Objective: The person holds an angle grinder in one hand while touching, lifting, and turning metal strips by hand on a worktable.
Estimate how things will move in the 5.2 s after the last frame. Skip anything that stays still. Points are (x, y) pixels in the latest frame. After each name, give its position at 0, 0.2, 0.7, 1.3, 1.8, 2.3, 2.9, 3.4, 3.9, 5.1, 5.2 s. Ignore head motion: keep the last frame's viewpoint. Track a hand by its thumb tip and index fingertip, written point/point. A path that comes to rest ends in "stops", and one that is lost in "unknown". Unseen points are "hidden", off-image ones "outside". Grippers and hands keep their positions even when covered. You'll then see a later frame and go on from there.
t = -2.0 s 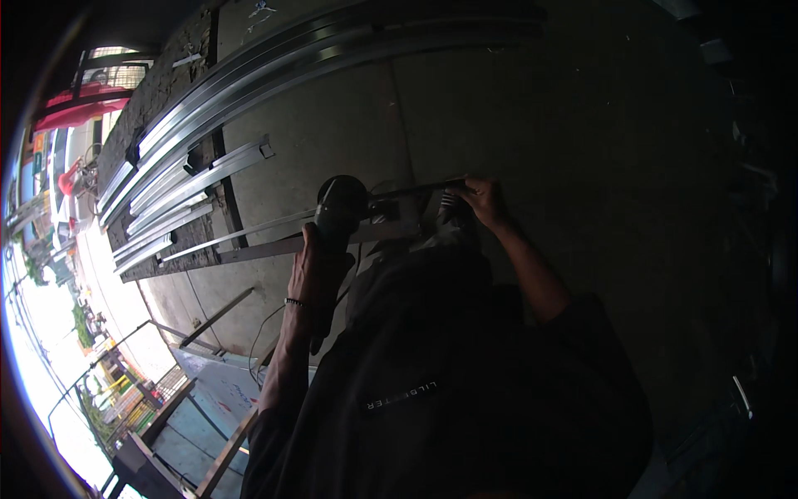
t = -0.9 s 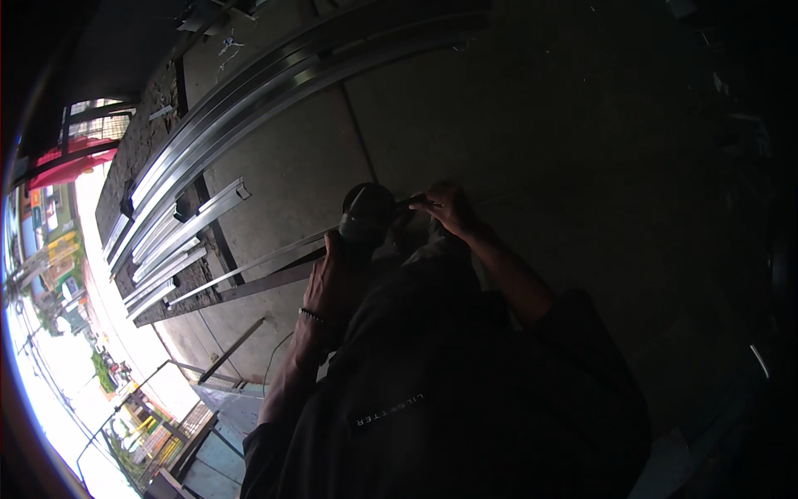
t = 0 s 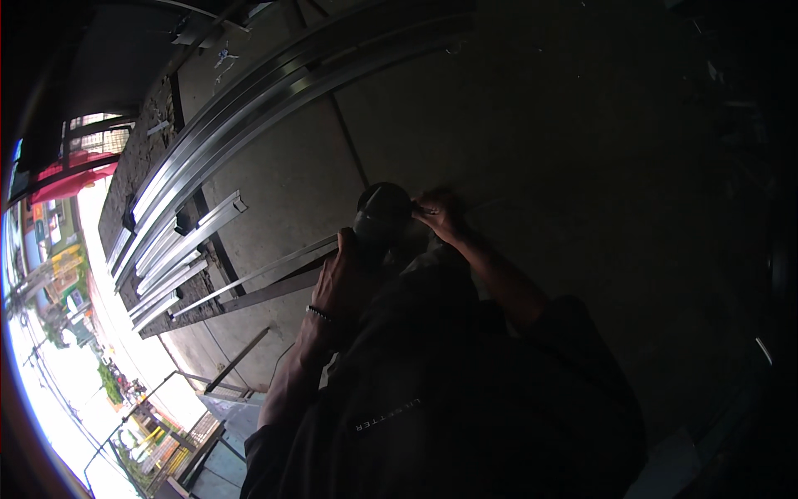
teal and gray angle grinder: hidden hidden (343, 247) (372, 240) (258, 308) (228, 353) (234, 355) (234, 367) (241, 376) (234, 381) (236, 383)
long silver metal strip: (297, 253) (297, 253) (282, 260) (296, 255) (323, 256) (313, 257) (314, 258) (303, 264) (269, 267) (224, 104) (249, 143)
right hand: (409, 213)/(406, 204) (407, 213)/(404, 205) (403, 213)/(411, 205) (410, 214)/(410, 204) (443, 204)/(427, 201) (368, 254)/(359, 246) (368, 249)/(361, 249) (344, 256)/(337, 253) (263, 273)/(274, 261) (193, 53)/(216, 40) (239, 91)/(263, 78)

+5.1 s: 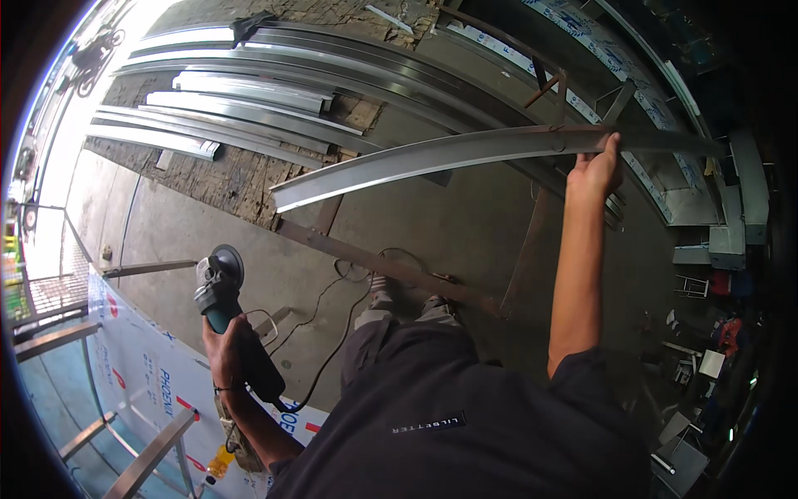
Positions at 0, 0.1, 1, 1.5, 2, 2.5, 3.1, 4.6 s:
teal and gray angle grinder: (227, 319) (227, 322) (239, 315) (257, 316) (261, 317) (266, 313) (281, 314) (365, 329)
long silver metal strip: (555, 140) (508, 159) (443, 227) (448, 227) (447, 225) (448, 228) (470, 234) (464, 233)
left hand: (238, 316)/(227, 311) (238, 317)/(227, 311) (254, 312)/(242, 305) (271, 317)/(259, 307) (277, 318)/(263, 306) (281, 315)/(269, 304) (295, 317)/(283, 303) (384, 329)/(361, 315)
right hand: (617, 134)/(607, 131) (578, 157)/(570, 157) (484, 230)/(472, 229) (458, 218)/(461, 216) (459, 218)/(464, 216) (469, 222)/(473, 219) (550, 228)/(552, 226) (592, 258)/(594, 256)

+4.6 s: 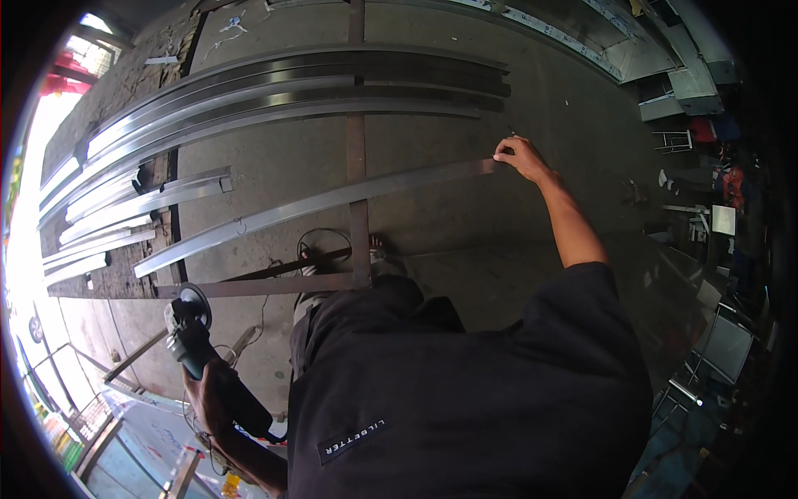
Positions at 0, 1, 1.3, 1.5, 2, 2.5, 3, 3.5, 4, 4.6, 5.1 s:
teal and gray angle grinder: (202, 362) (208, 353) (210, 360) (206, 364) (188, 369) (173, 360) (174, 360) (158, 347) (156, 347) (156, 333) (155, 330)
long silver metal strip: (334, 197) (345, 194) (313, 201) (313, 201) (291, 207) (285, 218) (283, 219) (281, 224) stops
left hand: (211, 358)/(202, 349) (221, 353)/(210, 343) (219, 358)/(209, 350) (214, 364)/(203, 355) (194, 366)/(187, 360) (179, 360)/(174, 356) (178, 360)/(174, 356) (162, 345)/(157, 342) (161, 345)/(156, 344) (159, 332)/(152, 331) (159, 329)/(153, 328)
right hand: (496, 157)/(500, 154) (497, 150)/(498, 145) (340, 172)/(341, 164) (274, 200)/(280, 189) (288, 214)/(290, 208) (299, 213)/(294, 209) (295, 216)/(294, 214) (292, 223)/(293, 216) (305, 227)/(300, 225) (308, 221)/(307, 220) (311, 221)/(310, 220)

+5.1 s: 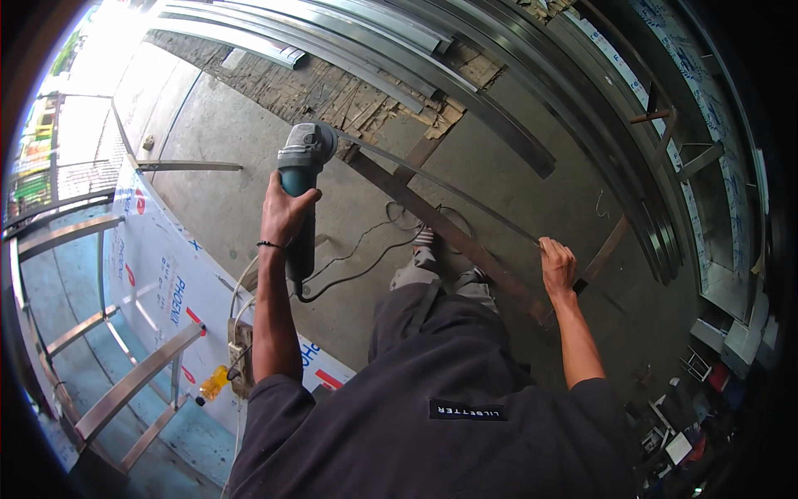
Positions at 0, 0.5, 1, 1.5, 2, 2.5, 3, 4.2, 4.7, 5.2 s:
teal and gray angle grinder: (299, 186) (310, 192) (322, 196) (318, 193) (313, 187) (338, 200) (355, 205) (357, 211) (370, 218) (413, 243)
left hand: (315, 192)/(293, 179) (325, 200)/(302, 183) (335, 206)/(310, 183) (333, 205)/(307, 183) (328, 201)/(303, 180) (350, 216)/(325, 190) (362, 222)/(336, 191) (370, 229)/(342, 195) (384, 239)/(359, 204) (417, 264)/(397, 227)

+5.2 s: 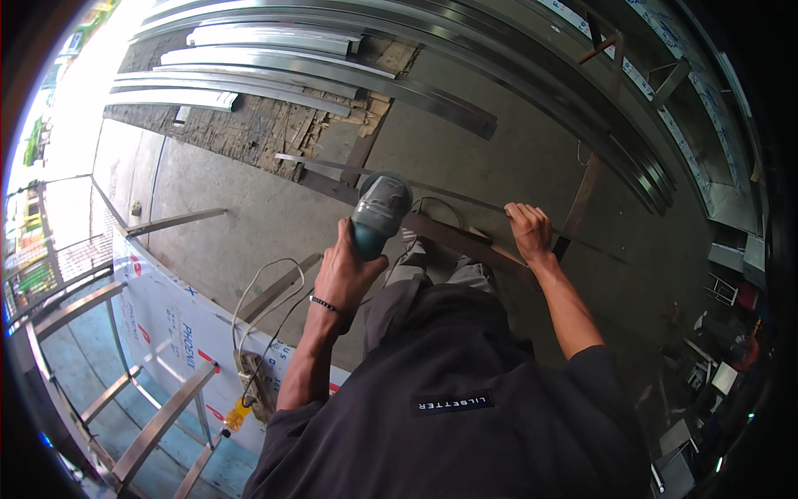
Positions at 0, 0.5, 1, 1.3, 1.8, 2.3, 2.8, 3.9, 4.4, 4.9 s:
teal and gray angle grinder: (369, 240) (326, 235) (343, 214) (350, 203) (383, 215) (371, 211) (383, 213) (362, 233) (355, 214) (350, 206)
left hand: (377, 259)/(351, 229) (345, 249)/(316, 225) (361, 232)/(333, 206) (366, 221)/(339, 192) (393, 236)/(368, 203) (386, 232)/(359, 201) (395, 237)/(373, 203) (381, 250)/(356, 224) (376, 231)/(347, 204) (367, 222)/(347, 197)
right hand: (513, 213)/(512, 212) (503, 210)/(509, 208) (516, 221)/(521, 222) (517, 224)/(519, 223) (513, 225)/(514, 222) (509, 223)/(511, 221) (507, 221)/(510, 222) (519, 223)/(524, 213) (520, 230)/(526, 232) (519, 235)/(525, 239)

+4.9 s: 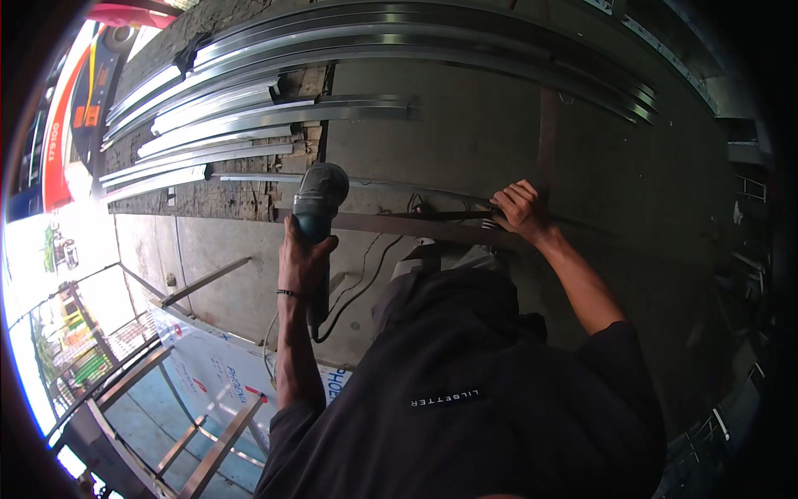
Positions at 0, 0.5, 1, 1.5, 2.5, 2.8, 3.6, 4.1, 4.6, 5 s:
teal and gray angle grinder: (313, 230) (326, 229) (328, 229) (359, 230) (409, 234) (380, 241) (392, 242) (383, 233) (383, 236) (455, 231)
long silver metal strip: (424, 190) (425, 189) (427, 190) (427, 191) (426, 192) (433, 192) (450, 190) (457, 195) (463, 196) (473, 197)
left hand: (330, 239)/(309, 223) (344, 239)/(316, 218) (349, 243)/(323, 222) (376, 248)/(350, 221) (413, 256)/(389, 228) (402, 258)/(372, 233) (411, 257)/(385, 233) (404, 249)/(369, 224) (401, 249)/(374, 224) (468, 254)/(437, 225)

